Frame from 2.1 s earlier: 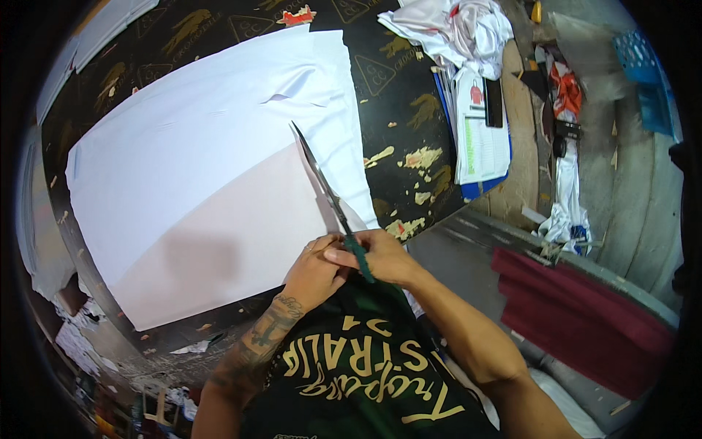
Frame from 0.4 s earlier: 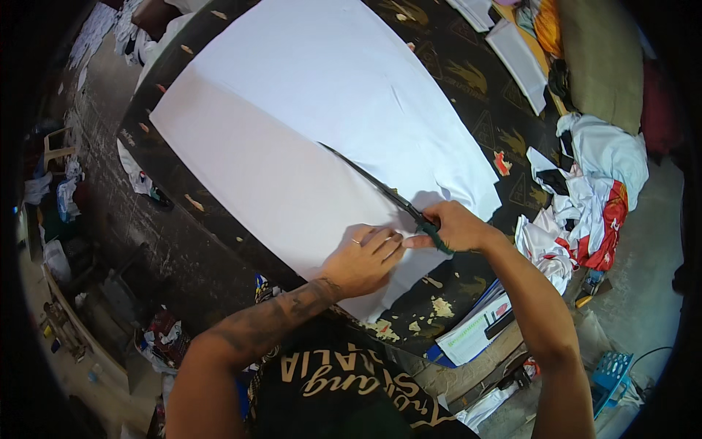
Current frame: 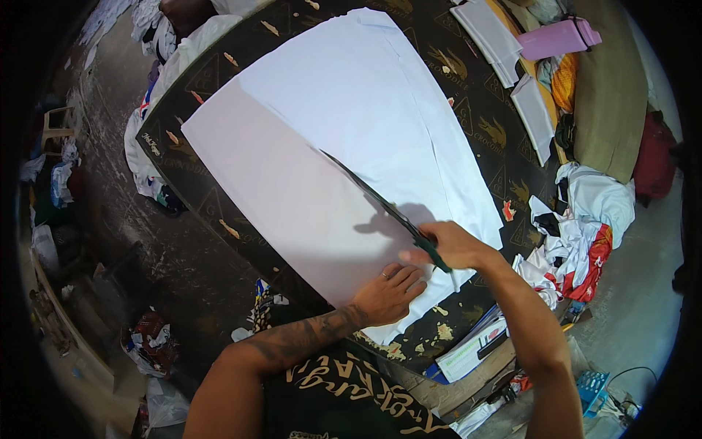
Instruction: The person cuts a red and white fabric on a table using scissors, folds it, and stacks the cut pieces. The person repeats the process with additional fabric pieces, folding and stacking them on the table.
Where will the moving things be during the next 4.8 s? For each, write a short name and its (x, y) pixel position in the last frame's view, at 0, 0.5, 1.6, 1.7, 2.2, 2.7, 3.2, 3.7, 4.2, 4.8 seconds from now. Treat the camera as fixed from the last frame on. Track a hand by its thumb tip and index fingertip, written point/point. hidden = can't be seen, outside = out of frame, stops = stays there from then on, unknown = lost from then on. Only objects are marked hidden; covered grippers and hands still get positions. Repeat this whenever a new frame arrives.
large green-handled scissors: (395, 214) (350, 173) (529, 288) (511, 320) (449, 330) (456, 322) stops
pinkish-white fabric sleeve panel: (291, 203) (302, 204) (310, 186) (310, 186) (322, 199) (313, 187) (290, 161) (263, 104) outside outside
large white fabric offcut: (378, 121) (378, 121) (462, 230) (439, 310) hidden hidden hidden hidden hidden hidden
left hand: (406, 302)/(420, 283) (409, 306)/(416, 291) (444, 254)/(449, 248) (398, 374)/(412, 370) (382, 332)/(383, 324) (239, 142)/(235, 138) (250, 193)/(240, 181) (242, 75)/(239, 58) outside outside
right hand: (404, 261)/(435, 252) (361, 226)/(403, 221) (487, 314)/(494, 323) (478, 334)/(485, 340) (414, 342)/(439, 331) (353, 198)/(373, 173) (351, 193)/(355, 181) (380, 185)/(421, 172) (368, 195)/(407, 189) (363, 192)/(403, 182)

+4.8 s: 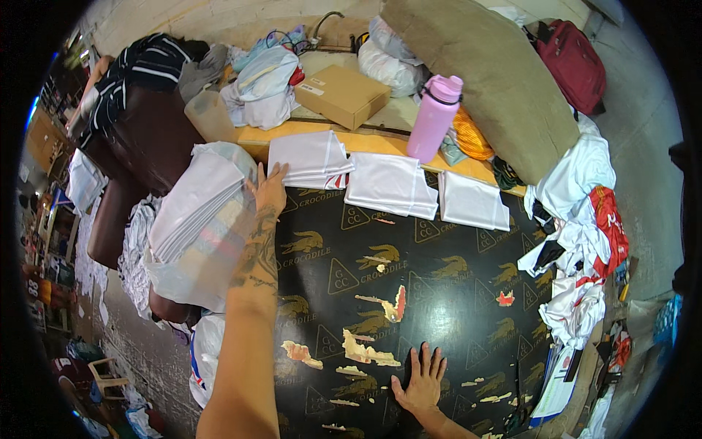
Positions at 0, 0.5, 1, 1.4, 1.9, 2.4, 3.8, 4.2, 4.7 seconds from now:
red and white lettered jersey fabric: (605, 230) (605, 230) (606, 240) (489, 330) (618, 203) (615, 194) stops
white jersey fabric with red panel: (573, 309) (573, 309) (573, 309) (573, 309) (573, 309) (573, 303) (453, 324) (444, 320) (446, 316)
pinkish-white fabric sleeve panel: hidden hidden hidden hidden hidden hidden (572, 309) (558, 306) (462, 378)
left hand: (275, 179)/(279, 160) (395, 322)/(387, 295) (375, 318)/(366, 290) (451, 351)/(447, 322) (462, 342)/(447, 309) (442, 357)/(426, 320) (458, 341)/(437, 312) (457, 341)/(450, 323) (414, 360)/(414, 349)
right hand: (392, 376)/(415, 349) (518, 294)/(519, 290) (565, 255)/(567, 255) (514, 338)/(521, 313) (618, 239)/(630, 237) (594, 311)/(593, 305) (481, 353)/(483, 335) (548, 321)/(558, 302) (489, 366)/(484, 345)

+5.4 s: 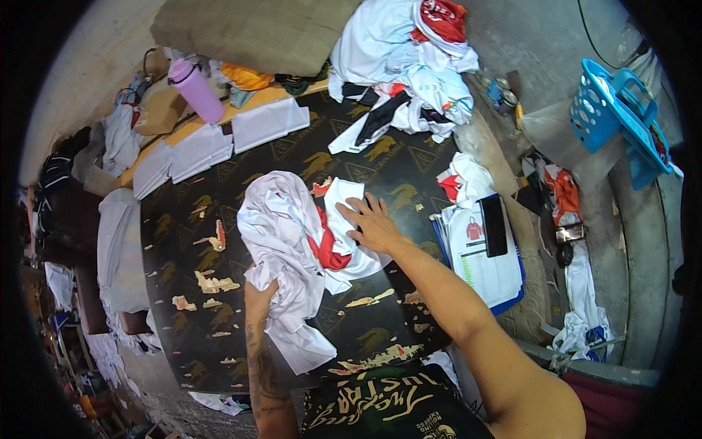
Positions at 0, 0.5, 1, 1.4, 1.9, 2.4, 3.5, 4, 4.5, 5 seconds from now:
white jersey fabric with red panel: (302, 219) (303, 229) (467, 148) (468, 158) stops
pinkish-white fabric sleeve panel: (291, 307) (293, 314) (251, 298) (275, 270) (248, 258) (191, 297) (171, 332) (235, 325) (261, 325) (262, 321)
red and white sleeve panel with white backing: hidden hidden hidden hidden (285, 318) (376, 188) (397, 182) stops
left hand: (273, 282)/(256, 264) (283, 281)/(270, 263) (226, 305)/(222, 278) (252, 300)/(228, 292) (223, 255)/(227, 249) (160, 282)/(171, 271) (159, 308)/(160, 304) (279, 283)/(282, 269) (261, 342)/(235, 324) (244, 310)/(229, 301)
right hand: (353, 226)/(339, 206) (405, 224)/(400, 177) (480, 175)/(485, 138) (311, 248)/(306, 225) (297, 300)/(300, 281) (387, 199)/(393, 169) (208, 317)/(208, 306) (295, 337)/(297, 332) (328, 316)/(330, 304) (320, 307)/(324, 296)

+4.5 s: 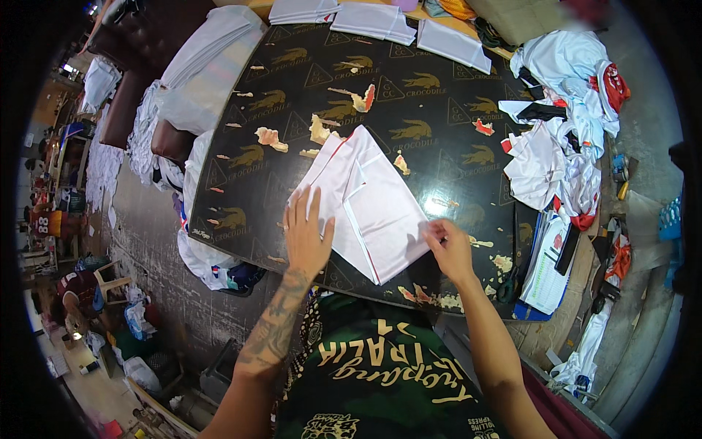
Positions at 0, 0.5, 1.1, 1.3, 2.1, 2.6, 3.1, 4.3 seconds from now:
pinkish-white fabric sleeve panel: (362, 206) (361, 203) (361, 197) (358, 196) (372, 212) (385, 203) (334, 201) (350, 189)
left hand: (340, 224)/(326, 191) (339, 183)/(328, 165) (341, 190)/(331, 187) (336, 182)/(325, 179) (353, 197)/(340, 162) (428, 317)/(441, 265) (193, 87)/(192, 59) (258, 157)/(243, 135)
right hand: (425, 235)/(430, 225) (418, 222)/(427, 215) (382, 168)/(385, 159) (394, 177)/(397, 169) (467, 305)/(463, 289) (443, 313)/(439, 290) (429, 230)/(425, 218) (430, 219)/(437, 194)

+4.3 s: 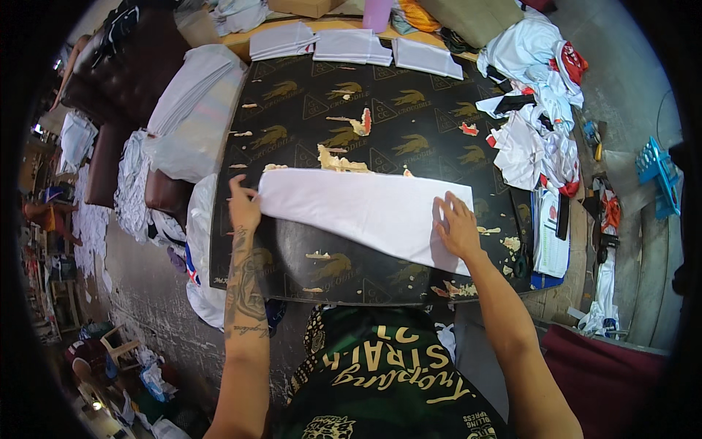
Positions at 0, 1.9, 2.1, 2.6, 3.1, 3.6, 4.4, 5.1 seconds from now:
pinkish-white fabric sleeve panel: (367, 209) (340, 188) (334, 184) (267, 33) (284, 49) (279, 40) stops
red and white sleeve panel with white backing: (519, 154) (519, 154) (519, 154) (519, 154) (519, 154) (518, 150) (612, 165) (451, 169)
left hand: (266, 195)/(246, 175) (315, 204)/(304, 207) (315, 203)/(298, 200) (242, 28)/(238, 25) (253, 58)/(241, 52) (268, 178)/(251, 165) (545, 172)/(541, 124) (240, 166)/(243, 152)
right hand: (440, 221)/(442, 198) (375, 158)/(369, 144) (397, 165)/(412, 142) (398, 180)/(417, 155) (398, 186)/(419, 162) (503, 156)/(511, 161) (635, 128)/(628, 120) (564, 169)/(564, 164)

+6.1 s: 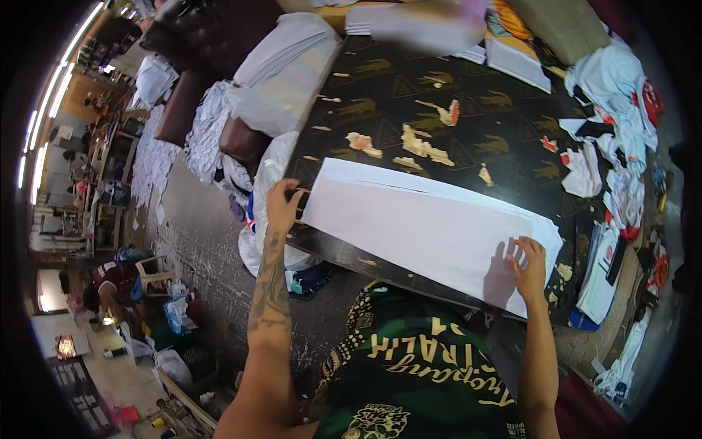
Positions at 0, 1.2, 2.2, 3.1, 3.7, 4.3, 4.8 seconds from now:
red and white sleeve panel with white backing: (428, 228) (410, 226) (429, 222) (452, 224) (441, 220) stops
pinkish-white sleeve panel with red edge: (581, 171) (581, 171) (581, 171) (581, 171) (661, 161) (627, 239) hidden
small white fabric piece: hidden hidden hidden hidden hidden (526, 184) (543, 234)
left hand: (302, 194)/(297, 185) (321, 271)/(322, 266) (345, 185)/(331, 157) (463, 228)/(469, 217) (597, 156)/(590, 110) (564, 145)/(558, 142) (588, 240)/(592, 231)
right hand: (511, 259)/(516, 243) (490, 224)/(492, 218) (536, 234)/(549, 216) (561, 203)/(565, 208) unknown

